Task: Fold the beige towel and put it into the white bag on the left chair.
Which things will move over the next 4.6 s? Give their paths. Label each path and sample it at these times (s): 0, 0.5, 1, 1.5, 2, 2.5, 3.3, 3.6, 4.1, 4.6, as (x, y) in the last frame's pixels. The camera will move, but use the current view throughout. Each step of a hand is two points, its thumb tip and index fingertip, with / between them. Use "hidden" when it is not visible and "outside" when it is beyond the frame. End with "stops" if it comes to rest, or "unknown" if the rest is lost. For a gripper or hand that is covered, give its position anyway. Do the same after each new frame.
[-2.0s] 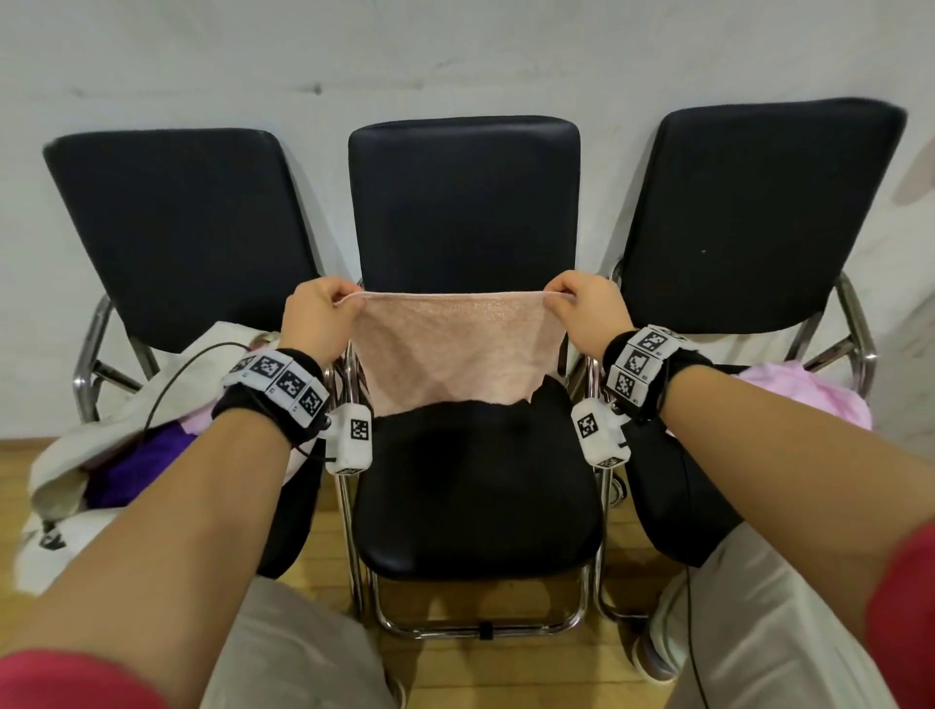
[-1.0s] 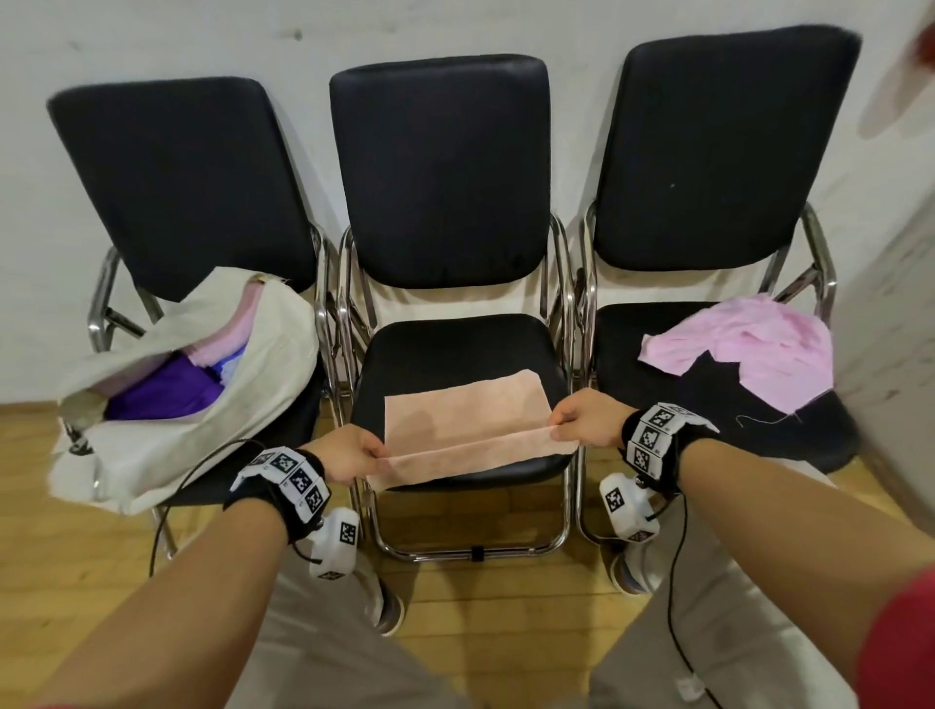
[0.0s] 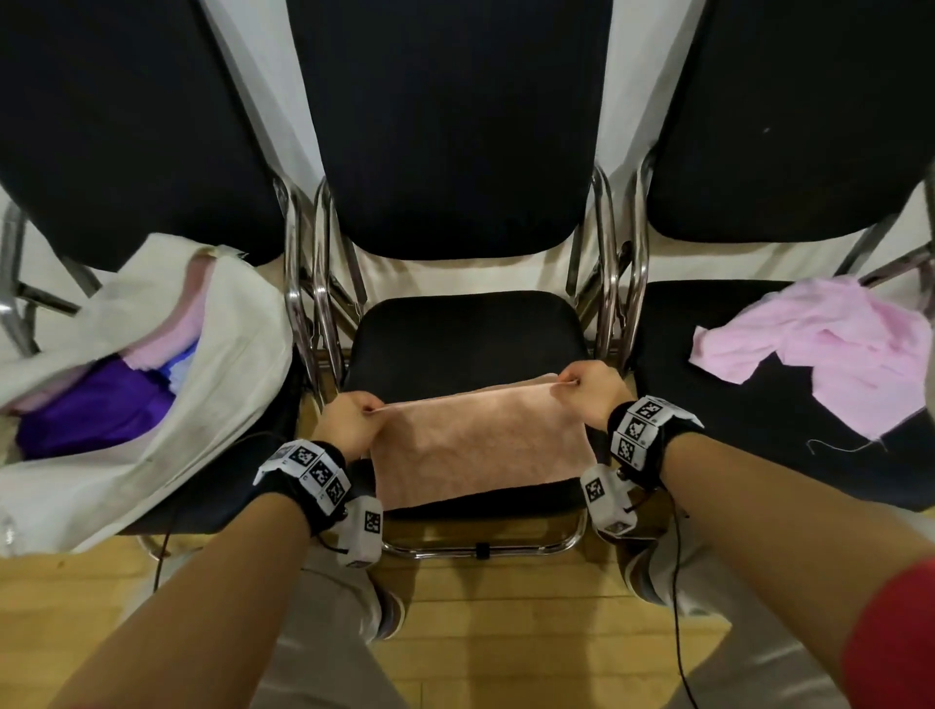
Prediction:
beige towel: (479, 441) (474, 437) (473, 437) (477, 435) (472, 440) (476, 440) (490, 444) (485, 448) (433, 455) (429, 457)
left hand: (388, 411)/(389, 421) (382, 404)/(385, 410) (373, 409)/(371, 399) (458, 452)/(471, 450) (424, 469)/(424, 456) (392, 457)/(388, 443) (395, 455)/(397, 441) (391, 456)/(395, 441) (399, 445)/(403, 439) (396, 445)/(393, 433)
right hand: (558, 384)/(554, 388) (555, 371)/(548, 370) (555, 371)/(557, 356) (504, 446)/(483, 443) (546, 456)/(537, 454) (575, 421)/(589, 419) (579, 429)/(582, 416) (564, 418)/(567, 413) (446, 427)/(438, 425) (393, 446)/(401, 435)

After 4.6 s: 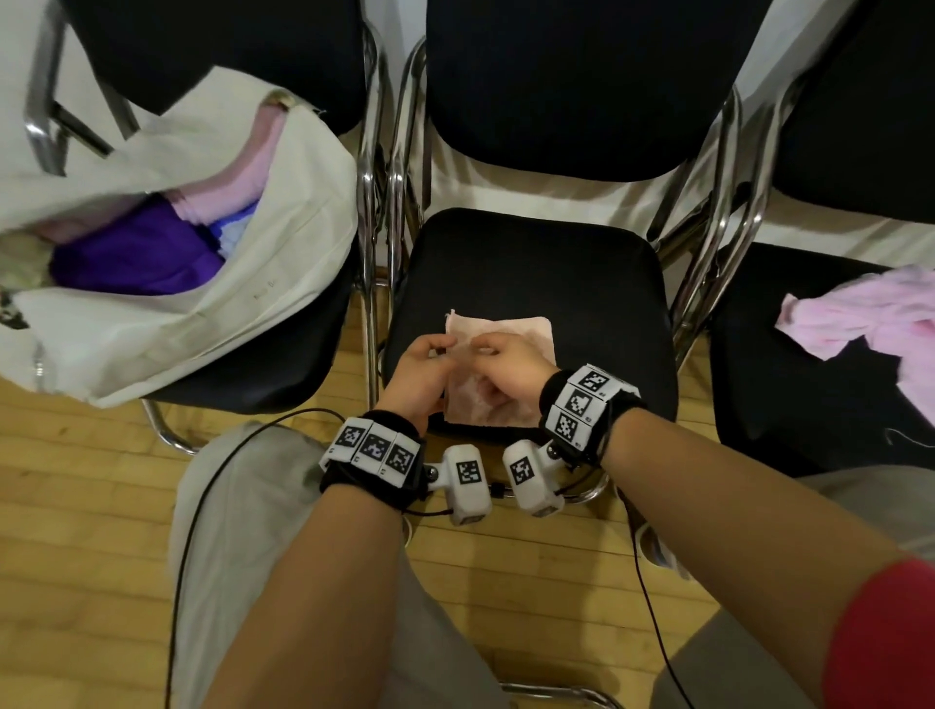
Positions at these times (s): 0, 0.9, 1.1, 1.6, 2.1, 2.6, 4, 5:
beige towel: (497, 373) (508, 367) (508, 361) (514, 363) (527, 387) (527, 386) (528, 391) (358, 229)
left hand: (466, 352)/(461, 341) (478, 375)/(488, 365) (498, 400)/(505, 382) (503, 421)/(498, 383) (515, 411)/(515, 403) (496, 387)/(491, 369) (485, 390)/(474, 393) (382, 214)/(394, 178)
right hand: (461, 353)/(465, 346) (531, 405)/(519, 400) (531, 438)/(513, 415) (547, 413)/(526, 402) (578, 416)/(574, 425) (571, 375)/(572, 379) (562, 348)/(568, 348) (359, 89)/(370, 88)

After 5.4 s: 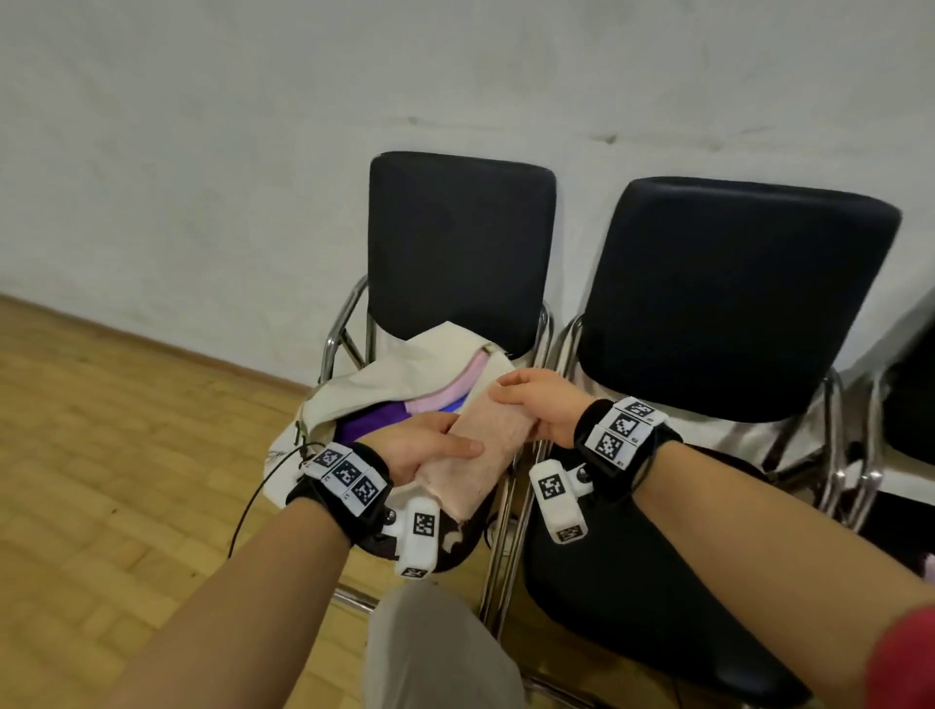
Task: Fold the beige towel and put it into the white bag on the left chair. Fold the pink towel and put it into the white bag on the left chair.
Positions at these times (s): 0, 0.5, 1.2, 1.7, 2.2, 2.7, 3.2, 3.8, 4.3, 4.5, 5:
beige towel: (482, 446) (413, 419) (441, 405) (475, 398) (472, 390) (461, 399) (463, 402) (469, 392) hidden hidden hidden
left hand: (480, 449)/(488, 441) (413, 418)/(413, 412) (433, 404)/(434, 396) (468, 400)/(481, 395) (464, 409)/(467, 395) (463, 399)/(466, 395) (442, 409)/(452, 404) (442, 418)/(436, 421) (600, 416)/(604, 394) (742, 452)/(747, 430) outside
right hand: (490, 393)/(490, 391) (461, 402)/(449, 397) (496, 418)/(483, 422) (506, 421)/(494, 424) (488, 415)/(475, 406) (489, 412)/(471, 395) (492, 419)/(477, 401) (514, 432)/(480, 393) (700, 461)/(679, 399) (866, 537)/(848, 461) outside

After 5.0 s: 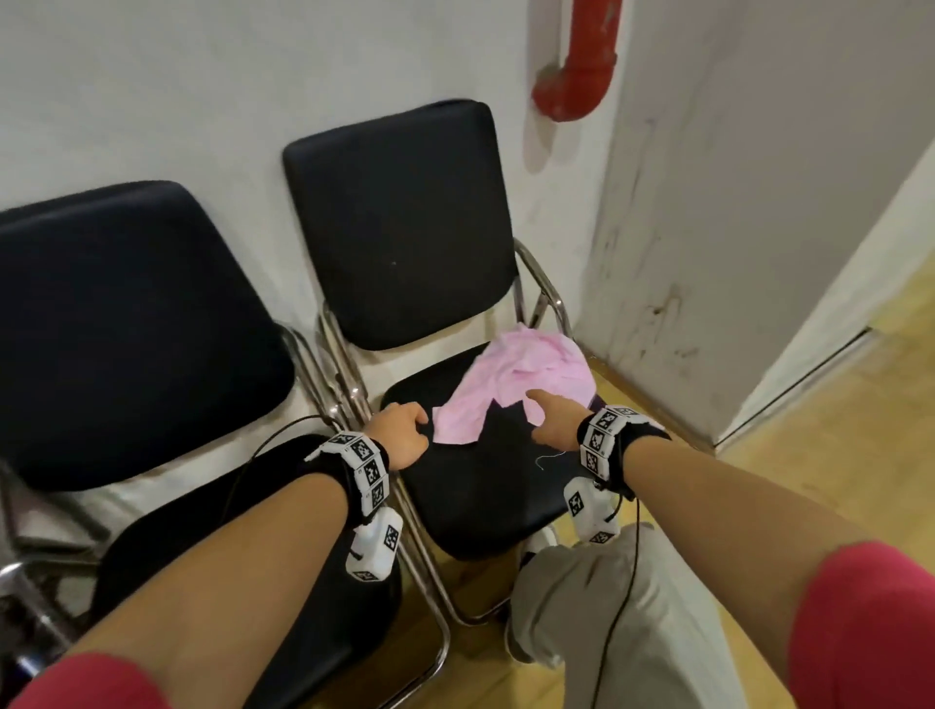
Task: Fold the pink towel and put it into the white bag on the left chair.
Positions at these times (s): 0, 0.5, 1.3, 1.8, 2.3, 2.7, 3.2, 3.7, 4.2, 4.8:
pink towel: (519, 374) (526, 372) (475, 345) (406, 362) (340, 401) (243, 479) (47, 572) (141, 533) (63, 495) (103, 543)
left hand: (420, 440)/(425, 421) (458, 443)/(452, 425) (417, 289)/(429, 275) (327, 226)/(335, 199) (183, 248)/(178, 212) (97, 376)/(143, 397) outside outside outside outside
right hand: (536, 434)/(531, 396) (519, 427)/(518, 400) (510, 389)/(529, 350) (436, 449)/(444, 430) (341, 358)/(333, 372) (178, 361)/(180, 375) outside (56, 445)/(72, 432) (144, 349)/(143, 353) (131, 368)/(84, 323)

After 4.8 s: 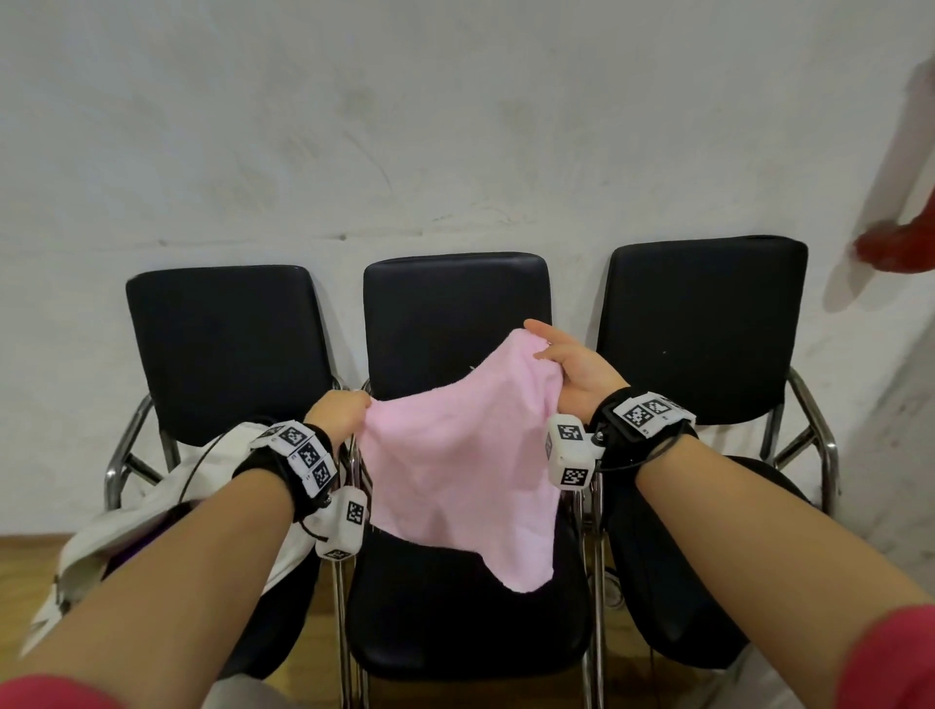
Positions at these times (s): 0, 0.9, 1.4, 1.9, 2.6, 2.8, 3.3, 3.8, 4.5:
pink towel: (470, 460) (457, 464) (454, 468) (452, 462) (453, 422) (454, 397) (471, 532) (477, 575) (476, 582)
left hand: (368, 403)/(366, 412) (351, 371)/(360, 386) (338, 388)/(351, 372) (344, 395)/(338, 388) (357, 360)/(356, 364) (359, 359)/(357, 361) (378, 557)/(376, 557) (379, 674)/(380, 665) (412, 539)/(415, 533)
right hand: (534, 363)/(523, 329) (552, 368)/(546, 346) (552, 384)/(558, 354) (556, 392)/(548, 392) (547, 352)/(542, 355) (553, 352)/(544, 354) (575, 540)/(568, 541) (588, 639)/(582, 643) (530, 531)/(525, 524)

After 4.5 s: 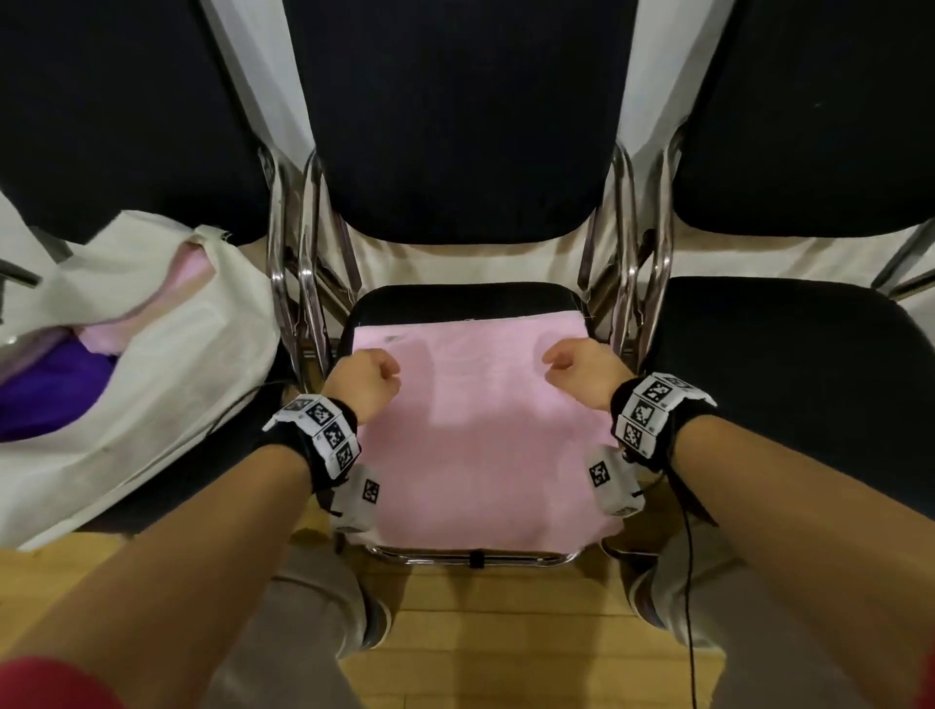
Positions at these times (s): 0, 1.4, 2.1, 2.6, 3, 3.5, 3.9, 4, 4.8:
pink towel: (476, 431) (480, 427) (477, 431) (479, 432) (480, 439) (485, 457) (490, 482) (490, 486) (480, 438)
left hand: (393, 379)/(397, 371) (387, 323)/(382, 320) (353, 442)/(345, 420) (356, 529)/(349, 516) (371, 532)/(367, 535) (339, 533)/(331, 529) (302, 512)/(309, 507) (302, 506)/(310, 506) (345, 417)/(347, 397)
right hand: (551, 375)/(545, 365) (569, 315)/(558, 293) (585, 406)/(588, 371) (612, 498)/(617, 473) (611, 518)/(616, 503) (653, 506)/(636, 493) (694, 497)/(674, 487) (698, 495)/(681, 489) (613, 401)/(605, 385)

